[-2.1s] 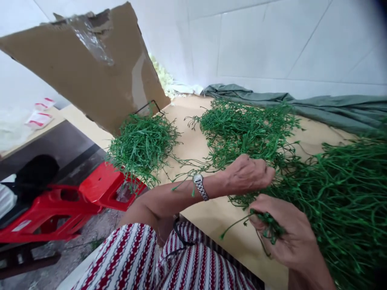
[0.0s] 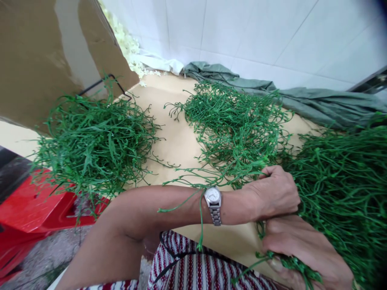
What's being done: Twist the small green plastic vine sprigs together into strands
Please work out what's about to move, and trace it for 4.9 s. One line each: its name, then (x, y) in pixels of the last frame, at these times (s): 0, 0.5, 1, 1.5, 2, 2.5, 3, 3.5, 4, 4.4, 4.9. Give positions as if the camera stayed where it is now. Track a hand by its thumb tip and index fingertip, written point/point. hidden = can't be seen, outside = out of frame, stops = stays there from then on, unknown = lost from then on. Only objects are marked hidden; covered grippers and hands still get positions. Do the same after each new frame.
bunch of green plastic sprigs: hidden hidden (308, 266) (322, 228) (311, 215) (291, 216) (236, 196) (258, 214) (364, 241) (249, 189) (251, 191)
long green plastic vine stem: (236, 182) (237, 183) (227, 178) (242, 171) (244, 187) (244, 180) (252, 169) (230, 189) (206, 175) (220, 204) (214, 195)
left hand: (284, 191)/(279, 204) (282, 191)/(276, 198) (290, 180)/(281, 183) (267, 142)/(253, 149) (254, 157)/(242, 163) (246, 150)/(239, 156) (252, 163)/(254, 173) (234, 200)/(237, 190) (222, 184)/(222, 190) (221, 187)/(233, 183) (228, 193)/(244, 190)

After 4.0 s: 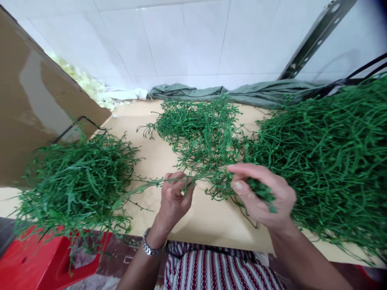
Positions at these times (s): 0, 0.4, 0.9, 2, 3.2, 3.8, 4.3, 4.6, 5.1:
bunch of green plastic sprigs: (261, 191) (212, 181) (215, 181) (208, 191) hidden (214, 197) (255, 199) (246, 193) (213, 198)
long green plastic vine stem: (178, 180) (193, 201) (186, 194) (199, 195) (184, 197) (196, 192) (191, 195) (203, 189) (190, 187)
left hand: (193, 183)/(195, 188) (193, 186)/(199, 180) (198, 189)/(207, 183) (205, 189)/(194, 201) (185, 196)/(170, 210) (199, 196)/(186, 209) (188, 201)/(172, 214) (207, 186)/(204, 201) (195, 175)/(201, 183)
right hand: (233, 182)/(228, 169) (197, 190)/(197, 173) (202, 188)/(203, 185) (208, 195)/(206, 193) unknown

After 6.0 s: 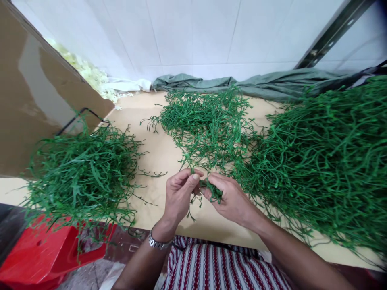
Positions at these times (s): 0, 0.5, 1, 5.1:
bunch of green plastic sprigs: (213, 192) (205, 201) (206, 194) hidden
long green plastic vine stem: (195, 182) (190, 186) (193, 160) (186, 173)
left hand: (200, 175)/(202, 176) (197, 170)/(191, 178) (204, 159)/(197, 167) (176, 162)/(181, 169)
right hand: (206, 191)/(204, 194) (199, 204)/(204, 205) (201, 201)/(213, 195) unknown

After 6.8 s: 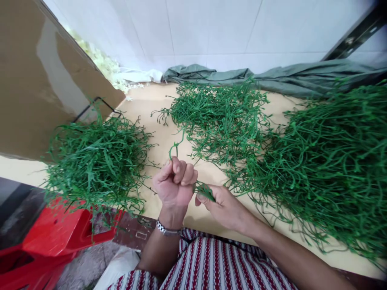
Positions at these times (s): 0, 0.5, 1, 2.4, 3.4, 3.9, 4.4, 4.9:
long green plastic vine stem: (176, 153) (172, 149) (93, 142) hidden hidden hidden hidden hidden
small folded green sprig bundle: (205, 192) (204, 204) (228, 224) (239, 194) outside outside hidden hidden
tangled green plastic vine sprigs: hidden hidden hidden (245, 166) (242, 158) (221, 148) (231, 154) (231, 154)
left hand: (171, 157)/(175, 176) (167, 153)/(170, 171) (138, 137)/(142, 159) (158, 170)/(159, 159) (238, 165)/(239, 159) (206, 155)/(208, 147) (218, 170)/(229, 151) (224, 176)/(229, 161)
right hand: (197, 195)/(199, 206) (197, 209)/(204, 232) (215, 219)/(225, 244) (229, 198)/(223, 190) outside outside (334, 164)/(357, 137) (305, 173)/(318, 147)

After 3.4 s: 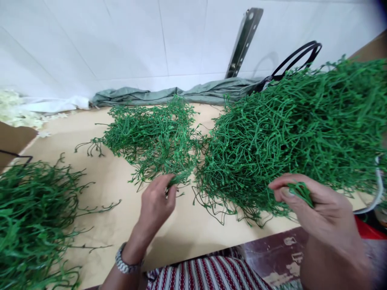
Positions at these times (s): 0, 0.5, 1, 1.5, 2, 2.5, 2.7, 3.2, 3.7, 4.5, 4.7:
small folded green sprig bundle: (300, 193) (291, 190) hidden hidden hidden hidden hidden hidden hidden hidden hidden
tangled green plastic vine sprigs: (180, 176) (162, 171) (161, 179) (161, 179) (158, 190) (145, 198) (146, 193) (139, 193) (135, 191) (149, 193) (151, 188)
left hand: (176, 185)/(178, 177) (146, 183)/(147, 174) (154, 199)/(153, 180) (167, 201)/(166, 184) (156, 199)/(160, 193) (152, 202)/(154, 190) (151, 198)/(153, 194) (121, 187)/(121, 187) (132, 188)/(132, 186) (155, 197)/(151, 187) (155, 196)/(143, 181)
right hand: (278, 191)/(272, 189) (274, 188)/(266, 185) (233, 167)/(238, 143) (225, 175)/(225, 153) (184, 201)/(175, 188) (163, 194)/(157, 193) (159, 195)/(151, 183) (165, 190)/(162, 186) (165, 192)/(153, 180) (163, 191)/(160, 190) (168, 187)/(167, 186)

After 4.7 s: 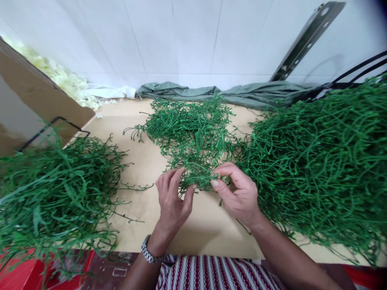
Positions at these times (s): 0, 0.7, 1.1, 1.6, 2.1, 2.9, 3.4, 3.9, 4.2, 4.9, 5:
tangled green plastic vine sprigs: (200, 177) (203, 173) (200, 173) (195, 182) (200, 180) (197, 182) (198, 182) (199, 187) (198, 190) (206, 182) (205, 181)
left hand: (192, 186)/(186, 169) (174, 185)/(178, 175) (163, 190)/(164, 195) (178, 185)/(179, 191) (173, 180)/(175, 171) (195, 185)/(196, 181) (192, 188)/(191, 191) (194, 190)/(193, 190) (196, 187)/(195, 189) (212, 195)/(212, 197) (204, 193)/(206, 198)
right hand: (213, 180)/(213, 179) (241, 156)/(246, 156) (243, 149)/(250, 150) (212, 181)/(206, 165) (206, 179)/(202, 180) (204, 181)/(198, 183) (211, 182)/(206, 178) (206, 188)/(200, 184) (203, 194)/(199, 185) (213, 181)/(212, 181) (213, 181)/(212, 180)

